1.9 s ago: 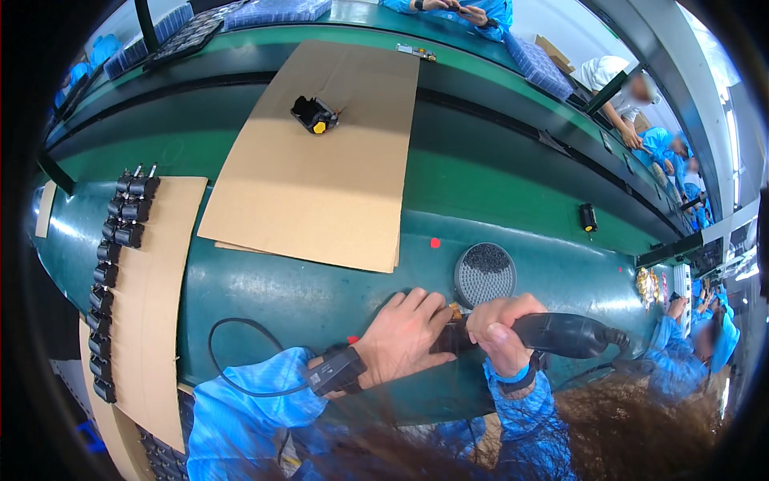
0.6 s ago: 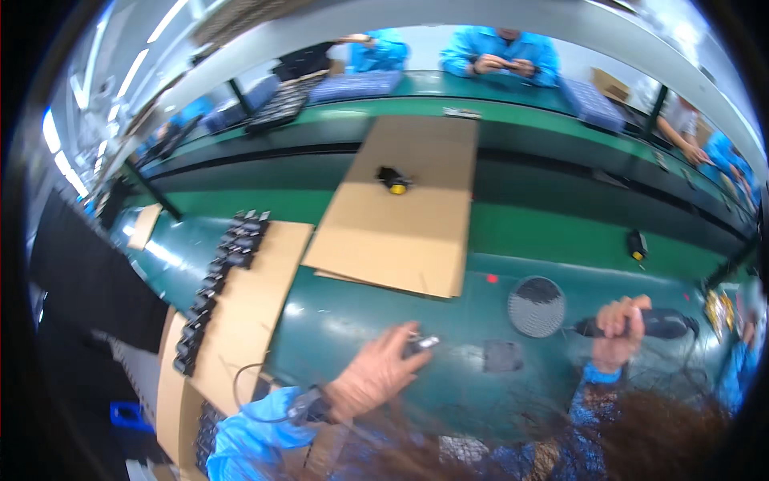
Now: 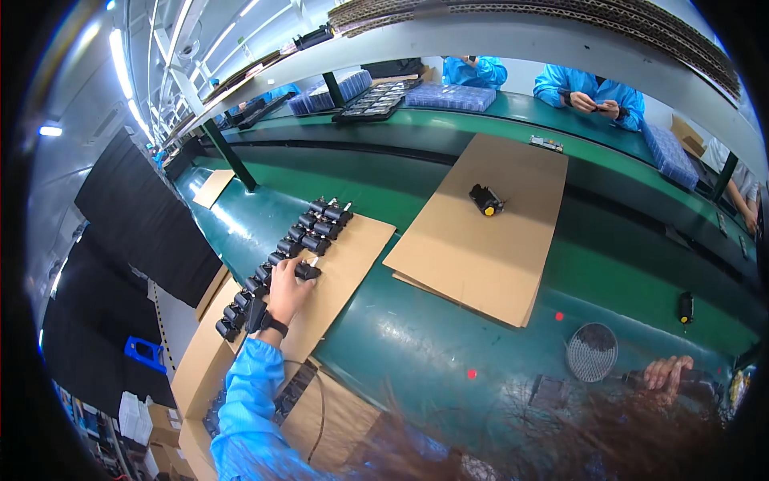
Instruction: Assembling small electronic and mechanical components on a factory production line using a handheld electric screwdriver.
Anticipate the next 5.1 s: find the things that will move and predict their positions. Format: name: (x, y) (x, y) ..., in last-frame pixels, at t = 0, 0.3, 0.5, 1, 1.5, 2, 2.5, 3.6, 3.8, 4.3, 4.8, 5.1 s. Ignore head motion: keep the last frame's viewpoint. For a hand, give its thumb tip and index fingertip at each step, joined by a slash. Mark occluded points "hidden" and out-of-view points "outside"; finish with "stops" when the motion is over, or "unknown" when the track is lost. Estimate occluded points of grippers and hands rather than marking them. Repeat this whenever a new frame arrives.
black electric screwdriver: (673, 381) (679, 374) (670, 367) (668, 365) (673, 364) (672, 370) (650, 347) (638, 391) (633, 391) (626, 397) (658, 374) (654, 355)
black printer module: (485, 201) (485, 201) (485, 201) (485, 203) (541, 360) (553, 396) stops
left hand: (310, 283)/(299, 259) (313, 269)/(301, 247) (313, 267)/(303, 241) (468, 211)/(487, 185) (524, 380)/(543, 340) (538, 412)/(559, 382) stops
right hand: (680, 366)/(674, 368) (691, 370)/(680, 352) (671, 364)/(664, 352) (661, 362)/(658, 353) (667, 353)/(664, 349) (677, 372)/(665, 355) (673, 378)/(632, 334) (666, 429)/(627, 381) (659, 430)/(620, 378) (644, 443)/(607, 382) (683, 411)/(647, 358) (681, 386)/(644, 342)

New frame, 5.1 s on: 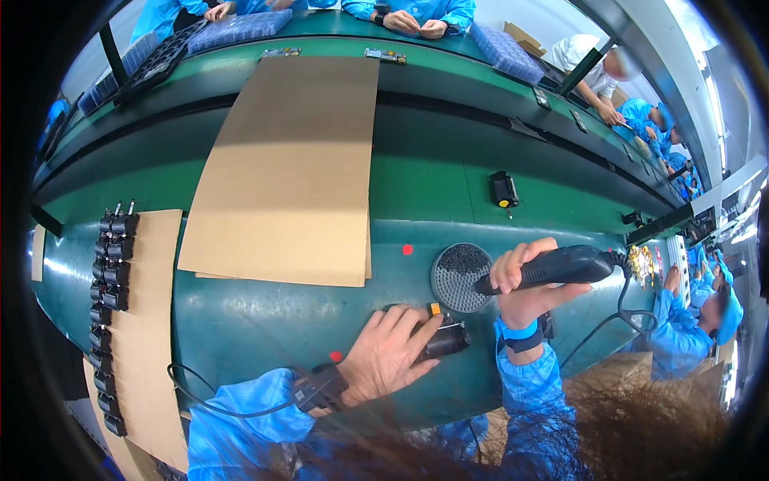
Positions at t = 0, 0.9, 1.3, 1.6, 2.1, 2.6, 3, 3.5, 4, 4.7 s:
black electric screwdriver: (548, 269) (547, 272) (537, 333) (527, 331) (520, 324) (557, 306) (582, 283) (584, 286) (584, 281) (562, 273)
black printer module: (442, 339) (441, 341) (434, 342) (433, 343) (432, 342) (439, 341) (430, 352) (290, 354) (117, 332) (117, 326)
black printer module: (502, 190) (502, 190) (502, 190) (502, 190) (502, 190) (502, 190) (502, 190) (502, 190) (502, 190) (410, 179)
left hand: (430, 362)/(437, 321) (432, 362)/(435, 316) (433, 361)/(431, 312) (432, 362)/(431, 313) (434, 361)/(433, 309) (434, 359)/(429, 311) (414, 372)/(412, 326) (291, 371)/(292, 335) (135, 339)/(108, 318) (408, 205)/(442, 181)
right hand: (596, 296)/(529, 257) (599, 303)/(530, 258) (592, 362)/(508, 325) (584, 368)/(495, 322) (570, 367)/(481, 326) (611, 327)/(544, 299) (623, 299)/(582, 271) (624, 298)/(585, 272) (615, 292)/(574, 266) (582, 289)/(533, 254)

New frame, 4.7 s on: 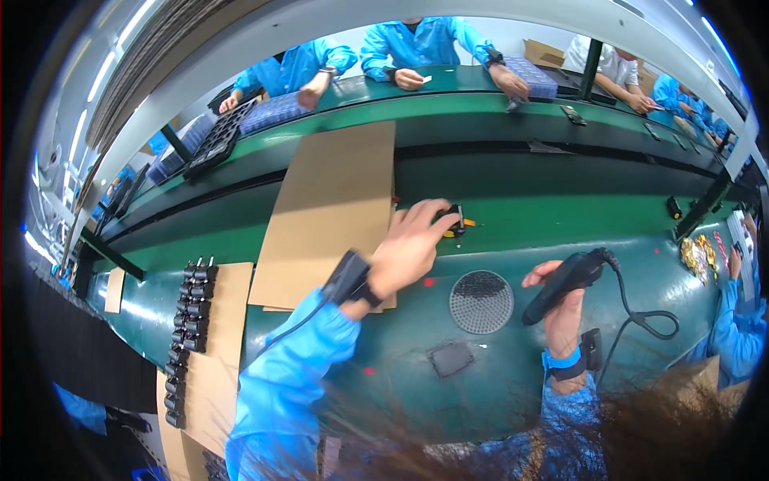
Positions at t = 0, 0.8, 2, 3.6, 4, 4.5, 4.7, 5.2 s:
black electric screwdriver: (564, 284) (563, 279) (551, 282) (550, 322) (531, 322) (522, 323) (529, 324) (522, 324)
black printer module: (449, 221) (458, 350) (451, 347) (445, 350) stops
left hand: (423, 245)/(447, 219) (463, 370)/(440, 344) (451, 377)/(452, 338) stops
right hand: (581, 297)/(538, 271) (582, 286)/(536, 271) (592, 305)/(526, 274) (613, 340)/(532, 304) (588, 351)/(508, 312) (582, 345)/(513, 311) (583, 345)/(510, 310) (577, 359)/(497, 315)

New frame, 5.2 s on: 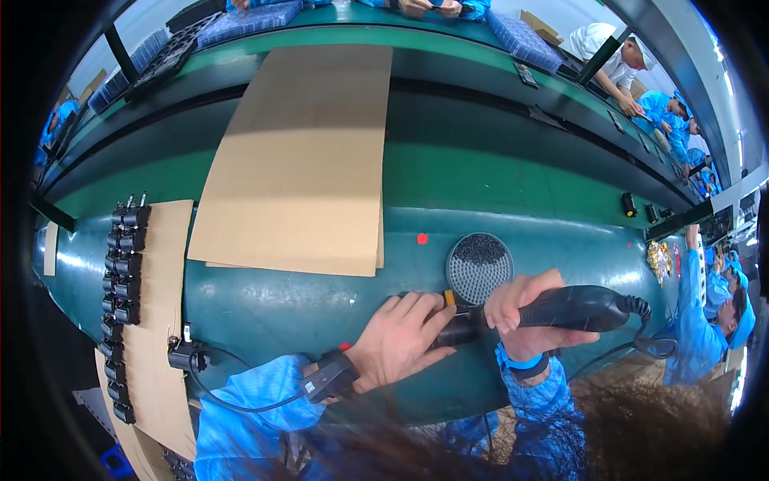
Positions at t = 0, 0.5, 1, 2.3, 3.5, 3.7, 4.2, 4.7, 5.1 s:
black electric screwdriver: (555, 309) (547, 317) (572, 260) (548, 322) (591, 287) (604, 283) (603, 284) (600, 281) (592, 275)
black printer module: (452, 328) (452, 328) (455, 328) (443, 328) (455, 326) (449, 328) (451, 325) (373, 334) (357, 362)
left hand: (446, 352)/(452, 309) (445, 351)/(452, 309) (445, 351)/(451, 310) (445, 350)/(441, 300) (438, 351)/(445, 300) (438, 349)/(441, 302) (439, 344)/(441, 302) (374, 364)/(376, 319) (351, 382)/(367, 345)
right hand: (605, 350)/(529, 296) (584, 366)/(510, 302) (619, 294)/(555, 243) (598, 364)/(519, 308) (599, 310)/(561, 269) (638, 308)/(589, 268) (640, 305)/(594, 269) (637, 296)/(592, 267) (627, 283)/(587, 260)

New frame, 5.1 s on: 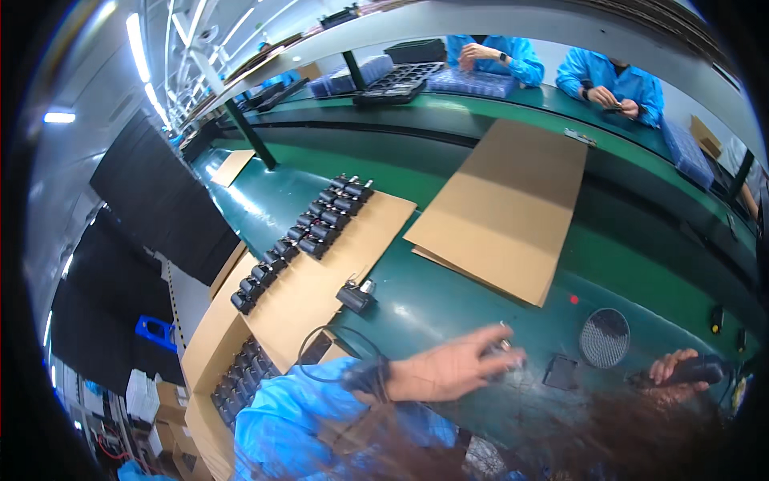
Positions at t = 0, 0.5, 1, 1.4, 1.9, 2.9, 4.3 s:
black printer module: (499, 356) (303, 274) (310, 258) stops
black printer module: (354, 297) (354, 297) (354, 297) (388, 300) (500, 351) (515, 353) (267, 303)
left hand: (478, 376)/(511, 350) (308, 284)/(295, 256) (340, 278)/(325, 249) (392, 314)/(383, 282) (466, 323)/(515, 333) (483, 329)/(525, 337) (281, 314)/(261, 285)

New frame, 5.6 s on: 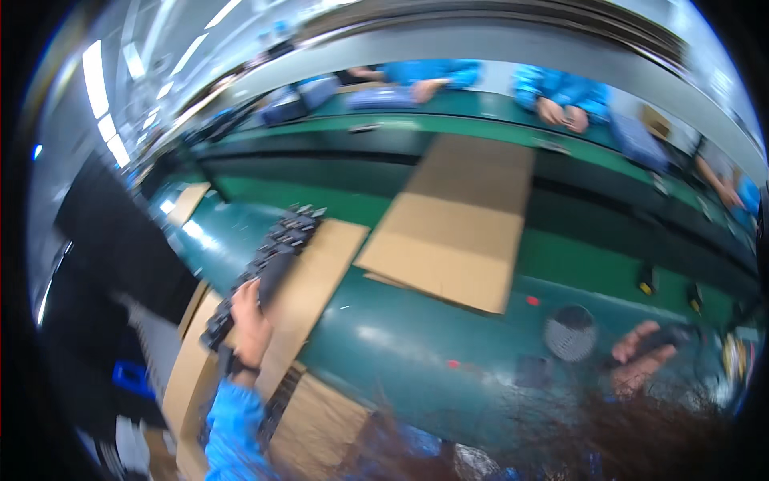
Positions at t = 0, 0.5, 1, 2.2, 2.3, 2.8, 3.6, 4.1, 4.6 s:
black electric screwdriver: (651, 344) (646, 336) (647, 331) (655, 337) (655, 337) (649, 331) (631, 326) (644, 342) (641, 339)
black printer module: (646, 279) (646, 279) (626, 280) (544, 370) (538, 372) stops
left hand: (278, 306)/(261, 280) (556, 321)/(572, 294) (610, 273)/(633, 275) (515, 392)/(540, 362) stops
right hand: (674, 349)/(645, 333) (653, 340)/(628, 327) (659, 331)/(628, 322) (669, 338)/(643, 325) (669, 338)/(644, 325) (677, 355)/(633, 320) (650, 347)/(611, 315) (669, 376)/(635, 327) (672, 369)/(635, 326)

